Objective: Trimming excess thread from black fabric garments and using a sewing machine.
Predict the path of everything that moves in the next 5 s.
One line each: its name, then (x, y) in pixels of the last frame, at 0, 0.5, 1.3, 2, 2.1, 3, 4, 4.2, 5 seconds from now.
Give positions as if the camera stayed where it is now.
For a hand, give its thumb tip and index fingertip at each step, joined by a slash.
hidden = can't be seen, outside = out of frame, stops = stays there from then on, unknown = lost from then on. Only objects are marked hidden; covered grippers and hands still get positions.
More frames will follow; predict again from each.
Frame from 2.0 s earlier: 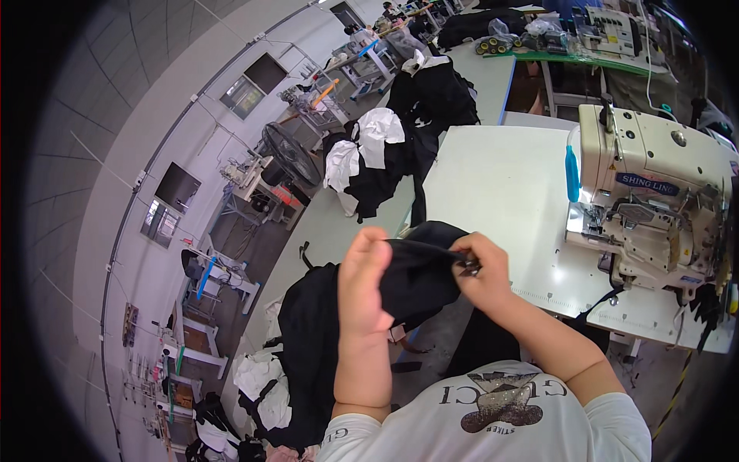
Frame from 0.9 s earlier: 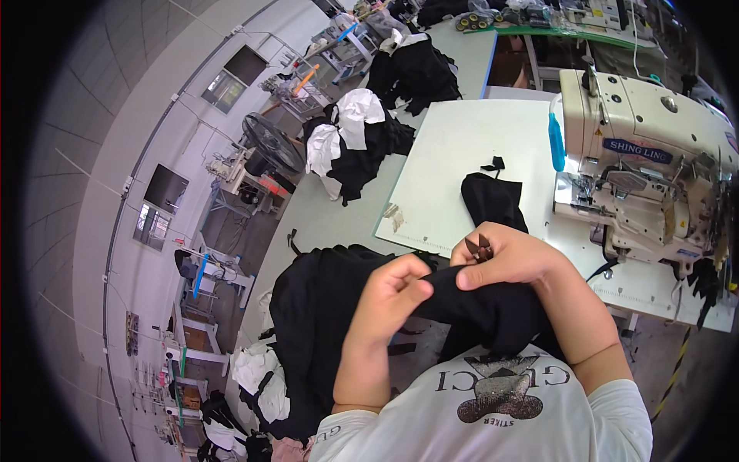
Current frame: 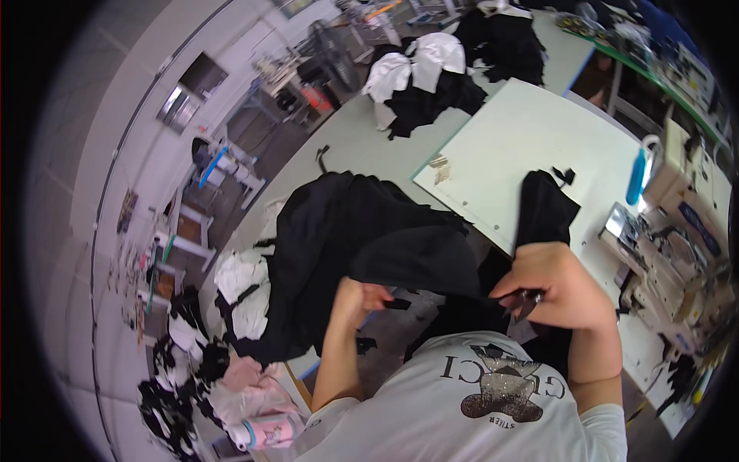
black thread snips: (525, 303) (508, 264) (455, 213) (443, 238) (439, 239) (478, 244) (624, 23) (526, 65) (623, 124)
black fabric garment piece: (416, 261) (259, 275) (300, 187) (304, 200) (302, 200) (320, 293) stops
black fabric garment piece: (543, 214) (543, 214) (543, 214) (543, 214) (543, 214) (503, 251) (477, 176) (485, 193) (494, 167)
left hand: (359, 266)/(376, 278) (324, 280)/(309, 255) (404, 247)/(408, 238) (440, 247)/(427, 223) (440, 247)/(428, 223) (425, 233)/(414, 216) outside outside outside/(304, 2)
right hand: (515, 311)/(504, 294) (483, 260)/(480, 248) (445, 228)/(444, 227) (446, 236)/(458, 245) (441, 237)/(453, 246) (469, 256)/(477, 249) (551, 9)/(547, 21) (474, 69)/(499, 41) (584, 139)/(579, 138)

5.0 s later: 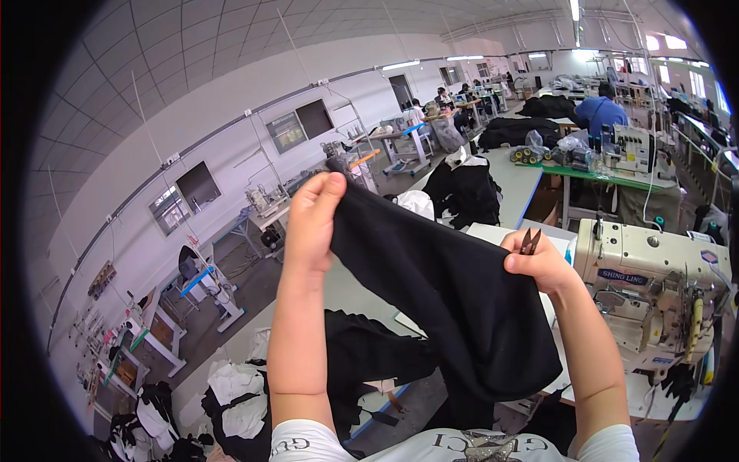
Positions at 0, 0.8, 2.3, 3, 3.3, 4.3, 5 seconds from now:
black thread snips: (529, 244) (491, 242) (507, 338) (424, 343) (425, 341) (416, 370) (496, 370)
black fabric garment piece: (456, 295) (444, 314) (362, 362) (340, 349) (339, 349) (332, 364) (335, 365)
left hand: (336, 173)/(349, 188) (402, 238)/(404, 233) (382, 364)/(366, 347) (304, 338)/(292, 329) (320, 361)/(321, 362) (416, 375)/(406, 354) (455, 376)/(458, 367)
right hand: (504, 261)/(504, 262) (470, 268)/(472, 266) (484, 352)/(481, 346) (418, 349)/(417, 348) (421, 352)/(414, 351) (417, 364)/(429, 374) (477, 363)/(472, 374)

